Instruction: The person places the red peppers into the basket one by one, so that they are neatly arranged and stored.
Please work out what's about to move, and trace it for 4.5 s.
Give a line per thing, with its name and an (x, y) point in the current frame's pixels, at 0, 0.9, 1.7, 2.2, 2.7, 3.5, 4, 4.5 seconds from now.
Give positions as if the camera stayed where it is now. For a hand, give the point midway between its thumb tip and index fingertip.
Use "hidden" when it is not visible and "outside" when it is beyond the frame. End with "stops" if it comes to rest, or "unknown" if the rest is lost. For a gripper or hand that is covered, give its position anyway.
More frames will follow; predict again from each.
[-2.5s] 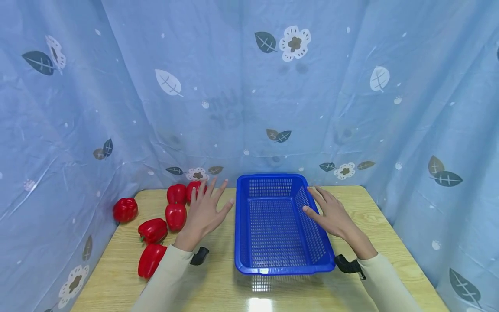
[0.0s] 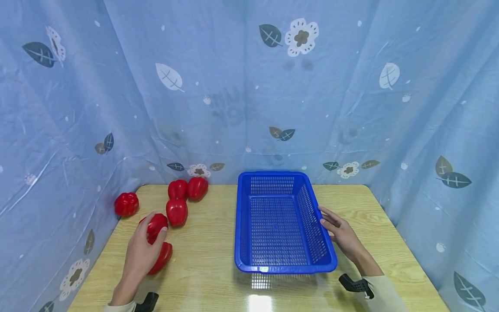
red bell pepper: (160, 257) (156, 257) (159, 255) (167, 233) (187, 214) (219, 193) (244, 181) (263, 178)
left hand: (160, 222) (154, 244) (158, 244) (169, 228) (187, 210) (219, 190) (245, 179) (263, 175)

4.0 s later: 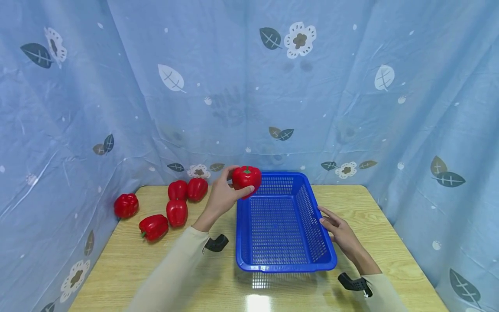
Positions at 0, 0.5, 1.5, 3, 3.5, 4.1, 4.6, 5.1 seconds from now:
red bell pepper: (246, 180) (264, 178) (282, 183) (288, 192) stops
left hand: (246, 178) (264, 174) (283, 182) (287, 193) (286, 188) (284, 184) (277, 186) (259, 189)

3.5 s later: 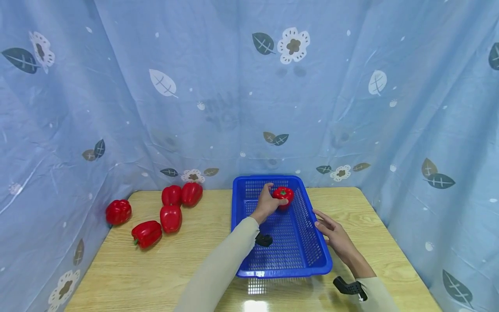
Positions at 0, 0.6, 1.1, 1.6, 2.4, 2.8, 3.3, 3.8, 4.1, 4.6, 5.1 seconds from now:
left hand: (281, 193) (278, 190) (271, 192) (253, 196) (214, 210) (193, 217) (156, 223) (131, 228) (125, 232) (132, 235) unknown

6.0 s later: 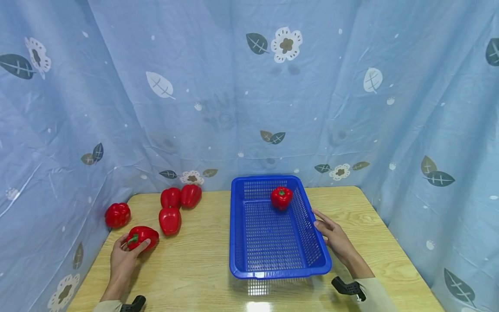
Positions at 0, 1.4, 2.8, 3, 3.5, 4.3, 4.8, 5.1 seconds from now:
red bell pepper: (143, 238) (147, 236) (168, 217) (178, 214) (203, 207) (236, 196) (255, 197) (268, 201)
left hand: (136, 236) (145, 235) (166, 214) (178, 211) (204, 207) (238, 196) (259, 195) (272, 201)

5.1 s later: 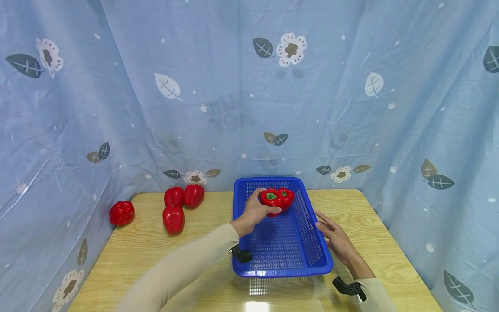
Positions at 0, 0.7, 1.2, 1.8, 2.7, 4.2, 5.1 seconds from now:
red bell pepper: (271, 201) (283, 212) (289, 218) stops
left hand: (274, 201) (286, 212) (291, 221) (291, 224) (280, 211) (241, 192) (197, 192)

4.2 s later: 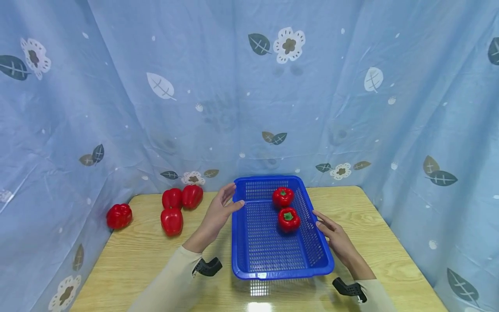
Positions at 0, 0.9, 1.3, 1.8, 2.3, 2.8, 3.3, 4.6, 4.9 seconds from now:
red bell pepper: (119, 217) (119, 217) (119, 217) (119, 217) (119, 217) (119, 217) (121, 214) (134, 203) (134, 202)
left hand: (240, 193) (195, 193) (168, 201) (127, 210) (106, 219) (105, 221) (114, 219) (128, 206) (130, 206)

